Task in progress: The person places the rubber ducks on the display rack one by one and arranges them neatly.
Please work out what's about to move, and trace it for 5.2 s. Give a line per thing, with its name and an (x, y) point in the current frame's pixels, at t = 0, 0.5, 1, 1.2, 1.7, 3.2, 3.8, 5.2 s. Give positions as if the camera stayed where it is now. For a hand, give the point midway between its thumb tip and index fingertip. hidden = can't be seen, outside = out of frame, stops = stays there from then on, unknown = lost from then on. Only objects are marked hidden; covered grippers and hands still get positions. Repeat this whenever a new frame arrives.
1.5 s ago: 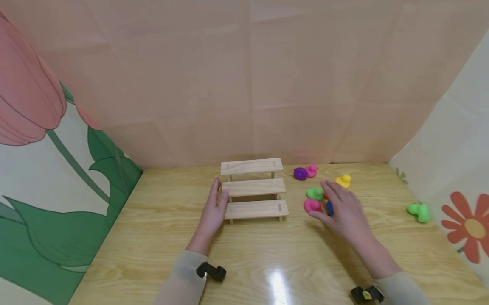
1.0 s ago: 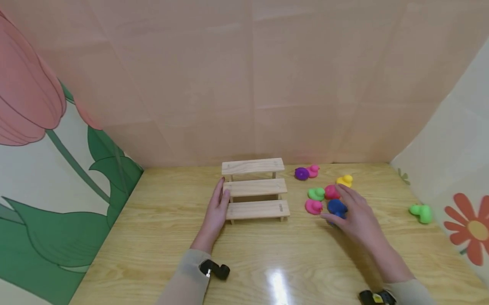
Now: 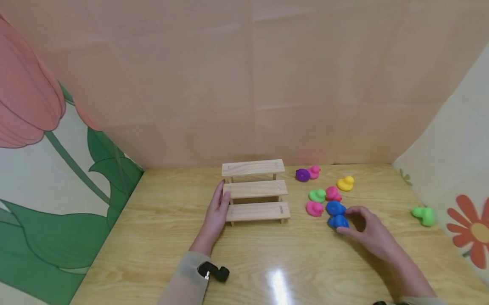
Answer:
blue rubber duck: (338, 222) (338, 224) (339, 224) (340, 224) (344, 213) (299, 179) (286, 175) (250, 166)
right hand: (351, 219) (348, 223) (348, 223) (350, 222) (352, 211) (309, 178) (295, 175) (259, 168)

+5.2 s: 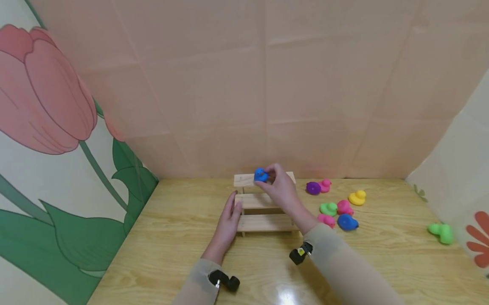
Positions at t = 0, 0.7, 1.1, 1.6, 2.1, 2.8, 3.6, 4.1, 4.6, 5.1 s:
blue rubber duck: (261, 175) (254, 176) stops
right hand: (269, 177) (263, 178) (261, 181) (261, 178) (261, 178) (260, 178) (292, 183) (315, 192) (326, 197) (338, 203)

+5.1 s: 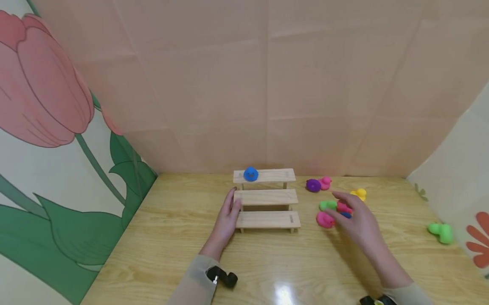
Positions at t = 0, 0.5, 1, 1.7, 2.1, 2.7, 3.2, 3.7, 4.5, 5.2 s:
blue rubber duck: (346, 216) (346, 216) (346, 216) (348, 221) (348, 221) (348, 223) (351, 223) (355, 217) (360, 211) (351, 206)
right hand: (339, 202) (352, 208) (351, 214) (353, 219) (355, 220) (352, 221) (356, 219) (359, 215) (363, 207) (354, 203)

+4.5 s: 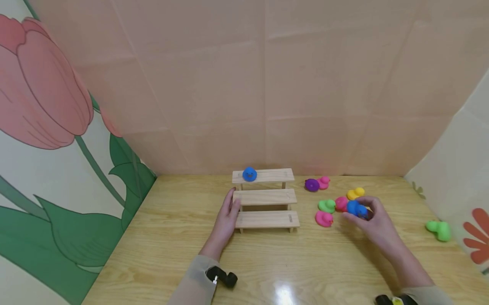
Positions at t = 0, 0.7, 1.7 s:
blue rubber duck: (357, 209) (349, 204) (315, 189)
right hand: (361, 206) (352, 202) (319, 189)

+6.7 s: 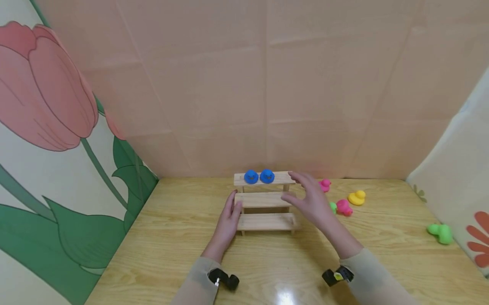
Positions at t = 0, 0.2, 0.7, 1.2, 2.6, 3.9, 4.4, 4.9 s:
green rubber duck: (441, 232) (441, 232) (441, 232) (441, 232) (441, 232) (428, 231) (424, 229) (412, 222)
right hand: (295, 184) (302, 188) (330, 199) (369, 206) (433, 220) (436, 228) (434, 227) (422, 219)

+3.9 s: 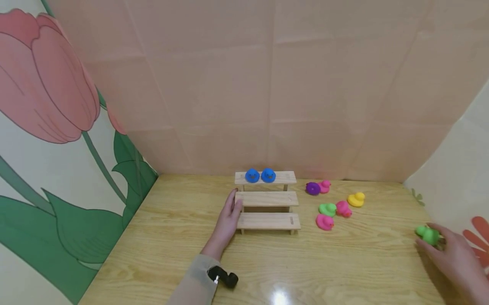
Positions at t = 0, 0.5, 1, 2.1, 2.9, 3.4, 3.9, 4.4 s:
green rubber duck: (428, 235) (424, 232) (412, 225) (368, 203) (345, 194) (334, 190) (325, 186) (319, 185)
right hand: (434, 231) (431, 230) (421, 222) (376, 204) (352, 195) (342, 192) (333, 186) (330, 182)

